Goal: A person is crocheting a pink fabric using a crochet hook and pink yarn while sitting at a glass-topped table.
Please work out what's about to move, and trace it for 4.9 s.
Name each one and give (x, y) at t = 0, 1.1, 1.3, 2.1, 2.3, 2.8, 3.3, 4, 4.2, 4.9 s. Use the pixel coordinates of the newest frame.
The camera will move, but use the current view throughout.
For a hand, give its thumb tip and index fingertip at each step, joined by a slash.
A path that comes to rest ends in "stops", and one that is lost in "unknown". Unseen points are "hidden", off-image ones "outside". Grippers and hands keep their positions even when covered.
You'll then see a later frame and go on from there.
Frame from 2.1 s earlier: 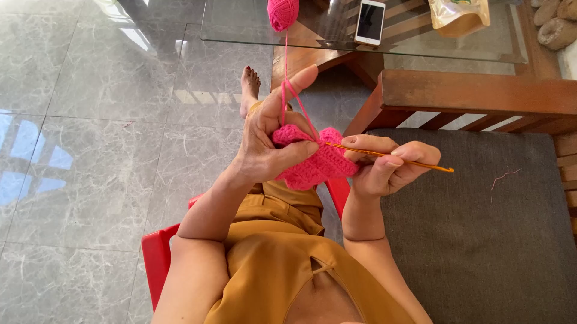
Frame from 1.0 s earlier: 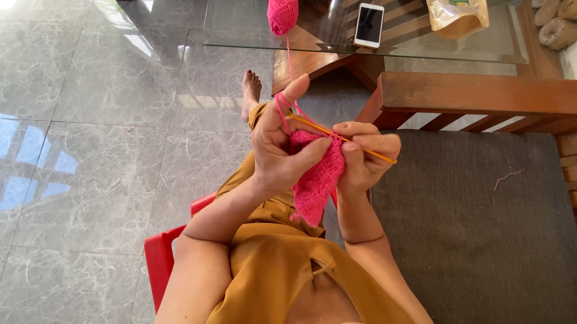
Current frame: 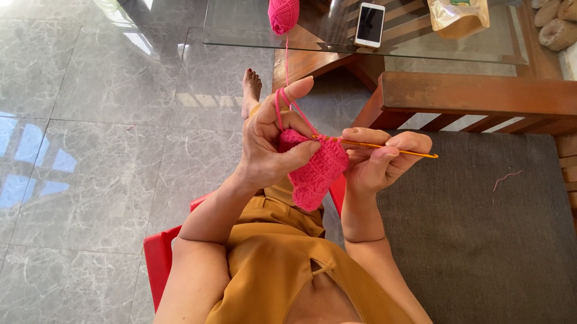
orange crochet hook: (375, 147) (391, 160) (392, 160) (379, 177) (379, 181) (376, 138) (388, 144) (391, 136) (362, 135) (345, 126)
pink crocheted fabric: (315, 169) (303, 181) (313, 168) (296, 178) (295, 186) (302, 189) (301, 170) (317, 169) (324, 160) (320, 156)
left hand: (316, 140)/(308, 82) (313, 163)/(334, 130) (323, 161)/(330, 113) (309, 160)/(331, 132) (308, 168)/(335, 150) (319, 180)/(339, 157) (313, 151)/(327, 129) (327, 150)/(329, 127) (334, 144)/(319, 85) (328, 132)/(309, 75)
right hand: (395, 151)/(393, 144) (411, 168)/(412, 159) (407, 171)/(410, 161) (381, 191)/(387, 180) (378, 195)/(381, 185) (393, 134)/(389, 128) (400, 142)/(403, 139) (408, 135)/(409, 132) (377, 134)/(379, 130) (361, 121)/(362, 122)

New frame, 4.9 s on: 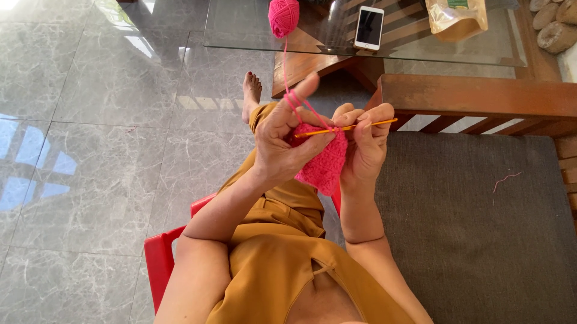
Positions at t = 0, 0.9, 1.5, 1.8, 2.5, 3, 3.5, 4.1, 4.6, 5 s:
orange crochet hook: (346, 128) (357, 140) (359, 140) (374, 144) (380, 161) (390, 164) (356, 127) (378, 133) (379, 122) (386, 133)
pink crocheted fabric: (322, 157) (325, 162) (319, 164) (313, 162) (304, 173) (302, 178) (328, 157) (336, 150) (330, 155) (324, 153)
left hand: (330, 134)/(312, 78) (336, 135)/(314, 80) (330, 134)/(302, 65) (319, 135)/(301, 74) (325, 162)/(328, 102) (326, 168)/(339, 137) (339, 126)/(324, 87) (332, 132)/(301, 70) (332, 135)/(316, 74) (323, 134)/(317, 84)
right hand: (362, 123)/(363, 124) (360, 145)/(375, 148) (375, 146)/(381, 141) (383, 148)/(395, 144) (389, 173)/(398, 164) (400, 167)/(406, 158) (369, 122)/(368, 123) (390, 131)/(389, 134) (401, 114)/(388, 118) (407, 126)/(401, 120)

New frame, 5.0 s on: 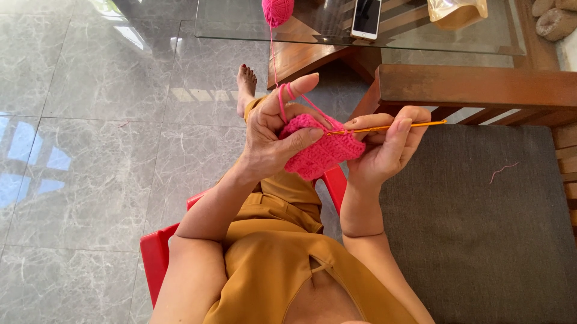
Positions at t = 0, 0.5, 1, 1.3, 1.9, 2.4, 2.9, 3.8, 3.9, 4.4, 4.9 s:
orange crochet hook: (385, 128) (388, 141) (359, 146) (383, 150) (372, 128) (358, 140) (362, 133) (382, 147) (384, 149) (346, 136) (348, 128)
pink crocheted fabric: (321, 149) (323, 146) (324, 138) (320, 151) (333, 161) (324, 164) (324, 167) (307, 161) (306, 162) (322, 161) (319, 153)
left hand: (319, 130)/(313, 78) (327, 134)/(312, 85) (323, 128)/(302, 69) (313, 128)/(302, 82) (317, 127)/(308, 75) (341, 138)/(324, 87) (337, 135)/(321, 81) (318, 139)/(318, 100) (315, 141)/(319, 108) (337, 149)/(320, 130) (334, 123)/(269, 52)
right hand: (407, 121)/(400, 115) (409, 138)/(407, 140) (365, 162)/(373, 161) (401, 157)/(400, 153) (392, 131)/(394, 128) (360, 153)/(367, 145) (378, 148)/(376, 136) (408, 158)/(406, 150) (407, 160)/(404, 151) (366, 134)/(362, 131) (361, 134)/(362, 131)

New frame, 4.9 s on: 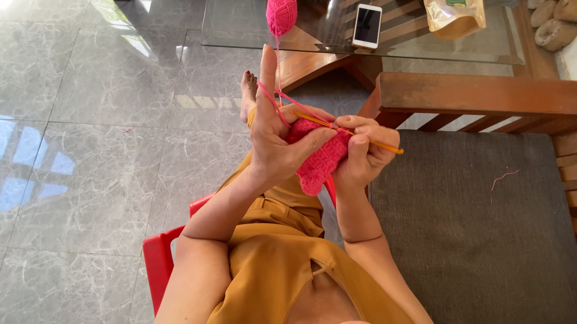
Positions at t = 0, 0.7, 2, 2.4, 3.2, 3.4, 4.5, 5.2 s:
orange crochet hook: (348, 132) (360, 140) (375, 140) (359, 123) (348, 135) (352, 139) (380, 157) (379, 144)
pink crocheted fabric: (320, 156) (319, 167) (296, 174) (326, 155) (330, 136) (321, 163) (300, 176) (308, 165)
left hand: (334, 127)/(273, 59) (324, 141)/(294, 57) (310, 155)/(332, 94) (339, 134)/(300, 69) (338, 129)/(301, 85) (331, 141)/(304, 58) (317, 165)/(306, 71) (315, 151)/(327, 114)
right hand: (361, 138)/(362, 135) (378, 148)/(375, 138) (393, 136)/(390, 130) (381, 126)/(381, 122) (347, 148)/(354, 150) (370, 148)/(368, 138) (394, 166)/(397, 154) (396, 143)/(391, 134)

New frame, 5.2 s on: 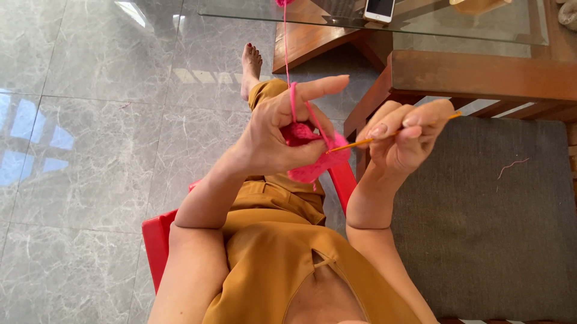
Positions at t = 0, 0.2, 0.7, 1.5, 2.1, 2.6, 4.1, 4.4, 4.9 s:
orange crochet hook: (394, 133) (366, 117) (373, 104) (395, 115) (418, 116) (398, 121) (401, 122) (404, 125) (359, 144)
pink crocheted fabric: (315, 155) (331, 143) (335, 145) (336, 139) (355, 158) (347, 159) (337, 154) (335, 149) (337, 122)
left hand: (322, 139)/(338, 99) (341, 118)/(329, 73) (326, 117)/(323, 57) (328, 110)/(304, 47) (297, 131)/(276, 143) (345, 165)/(288, 29) (331, 134)/(334, 84) (325, 129)/(334, 87) (336, 109)/(318, 60)
right hand: (413, 133)/(408, 123) (390, 114)/(383, 108) (394, 95)/(383, 100) (417, 119)/(413, 117) (448, 113)/(434, 110) (429, 118)/(417, 114) (427, 113)/(412, 117) (426, 120)/(412, 121) (348, 156)/(360, 152)

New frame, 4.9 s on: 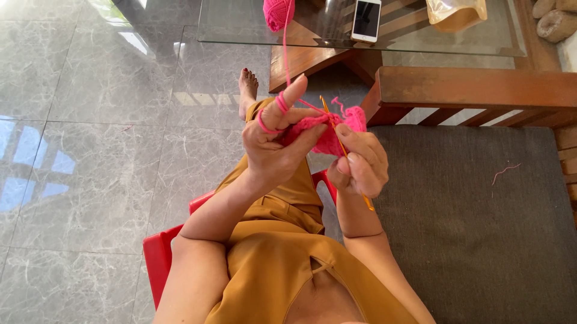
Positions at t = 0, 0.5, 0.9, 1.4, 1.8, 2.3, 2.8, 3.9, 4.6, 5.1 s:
orange crochet hook: (347, 154) (375, 149) (373, 128) (363, 131) (353, 145) (363, 141) (382, 151) (337, 137) (370, 136) (378, 166)
pink crocheted fabric: (325, 133) (313, 149) (321, 164) (327, 165) (321, 161) (315, 167) (300, 169) (316, 164) (309, 170) (298, 175)
left hand: (324, 121)/(304, 79) (314, 134)/(304, 84) (315, 141)/(315, 109) (326, 134)/(271, 57) (323, 126)/(286, 65) (318, 138)/(279, 57) (310, 144)/(299, 69) (325, 131)/(299, 86) (313, 145)/(304, 76) (308, 150)/(314, 85)
right hand: (338, 165)/(349, 161) (395, 158)/(393, 153) (398, 123)/(394, 120) (383, 131)/(386, 130) (352, 147)/(369, 147) (383, 145)/(385, 140) (395, 151)/(399, 150) (340, 148)/(351, 147) (396, 133)/(392, 128) (390, 176)/(403, 168)

